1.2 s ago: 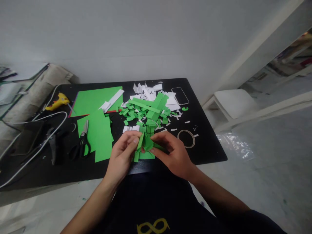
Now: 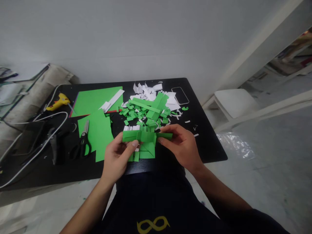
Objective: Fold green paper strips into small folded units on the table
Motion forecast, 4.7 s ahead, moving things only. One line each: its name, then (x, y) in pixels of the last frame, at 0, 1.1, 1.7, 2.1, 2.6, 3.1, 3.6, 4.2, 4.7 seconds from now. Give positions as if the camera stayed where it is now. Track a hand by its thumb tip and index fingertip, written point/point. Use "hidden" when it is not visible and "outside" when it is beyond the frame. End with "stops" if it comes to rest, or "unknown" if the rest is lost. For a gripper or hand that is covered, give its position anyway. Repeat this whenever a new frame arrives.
folded green paper strip: (147, 136) (148, 143) (148, 144) (148, 144) (148, 149) (149, 142) (146, 141) (150, 149) (151, 149)
left hand: (138, 141)/(137, 137) (139, 148)/(144, 146) (141, 152)/(141, 146) (142, 150)/(140, 142) (143, 155)/(141, 148) (141, 135)/(142, 133) (146, 141)/(136, 135) (147, 144)/(144, 142) (144, 142)/(144, 146)
right hand: (157, 139)/(161, 131) (154, 150)/(153, 131) (152, 156)/(153, 136) (153, 155)/(161, 131) (154, 152)/(156, 140) (151, 155)/(153, 143) (147, 156)/(153, 136) (148, 149)/(152, 145) (148, 148)/(154, 146)

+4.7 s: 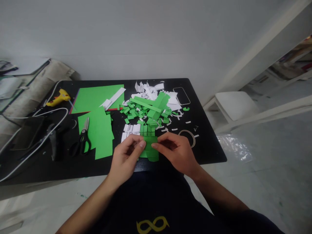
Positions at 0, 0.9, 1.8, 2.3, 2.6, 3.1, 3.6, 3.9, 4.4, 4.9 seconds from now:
folded green paper strip: (152, 148) (152, 150) (153, 152) (152, 154) (152, 151) (153, 153) (153, 155) stops
left hand: (145, 141)/(145, 145) (147, 140)/(145, 147) (148, 146)/(147, 141) (142, 146)/(147, 149) (143, 149)/(150, 152) (148, 147)/(149, 142) (149, 145)/(148, 145) (148, 143)/(145, 144) (150, 147)/(145, 146) (148, 146)/(149, 145)
right hand: (149, 147)/(155, 146) (147, 150)/(152, 146) (151, 150)/(155, 144) (156, 145)/(154, 144) (152, 151)/(154, 142) (150, 149)/(153, 144) (151, 147)/(152, 145) (149, 154)/(151, 142) (152, 150)/(151, 144) (151, 150)/(151, 145)

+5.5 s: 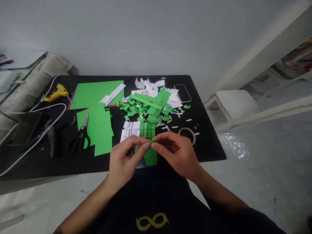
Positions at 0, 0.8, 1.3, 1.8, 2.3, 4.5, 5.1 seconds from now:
folded green paper strip: (151, 153) (152, 154) (151, 151) (149, 152) (144, 153) (151, 139) (148, 145)
left hand: (147, 144)/(149, 144) (147, 143)/(150, 143) (146, 144)/(148, 145) (142, 136)/(143, 141) (143, 137)/(144, 136) (138, 125)/(137, 128) (139, 134)/(140, 132)
right hand: (150, 148)/(151, 141) (151, 146)/(152, 145) (150, 146)/(150, 146) (155, 140)/(151, 141) (150, 150)/(150, 136) (174, 135)/(174, 130) (146, 135)/(139, 139)

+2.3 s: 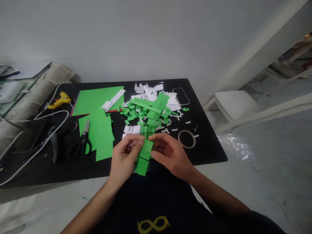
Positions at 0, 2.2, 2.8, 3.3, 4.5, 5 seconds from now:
folded green paper strip: (144, 157) (151, 142) (148, 148) (150, 135) (160, 127) (160, 129)
black-handled scissors: (85, 137) (85, 137) (85, 137) (85, 137) (136, 153) (138, 150)
left hand: (143, 141)/(144, 140) (138, 129)/(137, 132) (139, 138)/(140, 136) (86, 145)/(75, 151) (137, 163)/(125, 169) (139, 158)/(129, 165)
right hand: (150, 153)/(149, 140) (172, 138)/(172, 133) (146, 139)/(139, 143) (148, 139)/(149, 130) (156, 135)/(162, 122) (156, 137)/(161, 125)

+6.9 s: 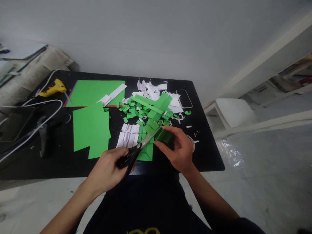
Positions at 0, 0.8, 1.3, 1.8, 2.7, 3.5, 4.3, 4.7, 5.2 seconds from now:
folded green paper strip: (161, 134) (162, 134) (163, 134) (155, 147) (160, 146) (160, 153) stops
black-handled scissors: (136, 150) (137, 149) (133, 147) (105, 136) (111, 137) (130, 148) (132, 150) stops
left hand: (134, 159)/(123, 166) (132, 159)/(124, 167) (135, 157)/(122, 166) (112, 141)/(103, 152) (114, 147)/(112, 151) (127, 158)/(115, 163) (125, 161)/(116, 166) (122, 161)/(116, 165) (121, 161)/(117, 165)
right hand: (156, 141)/(161, 129) (157, 141)/(162, 129) (157, 139)/(163, 128) (161, 134)/(156, 133) (160, 130)/(150, 134) (156, 134)/(146, 142) (157, 135)/(150, 139) stops

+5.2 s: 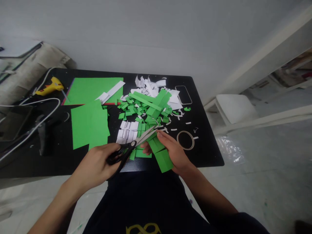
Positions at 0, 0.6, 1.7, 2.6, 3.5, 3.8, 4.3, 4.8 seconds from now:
folded green paper strip: (160, 151) (160, 151) (154, 147) (147, 145) (146, 146) (146, 148) (146, 145) (146, 152)
black-handled scissors: (130, 147) (130, 147) (88, 128) (86, 129) stops
left hand: (120, 158)/(116, 162) (122, 157)/(116, 161) (92, 136)/(80, 142) (142, 149)/(144, 143) (140, 143)/(143, 145) (140, 148)/(143, 143) (142, 147)/(142, 144) (144, 146)/(141, 144)
right hand: (155, 132)/(150, 136) (155, 132)/(149, 137) (159, 129)/(153, 129) (151, 135)/(145, 129) (150, 145)/(148, 144) (149, 148)/(147, 143) (147, 147)/(149, 143) (146, 147)/(150, 141)

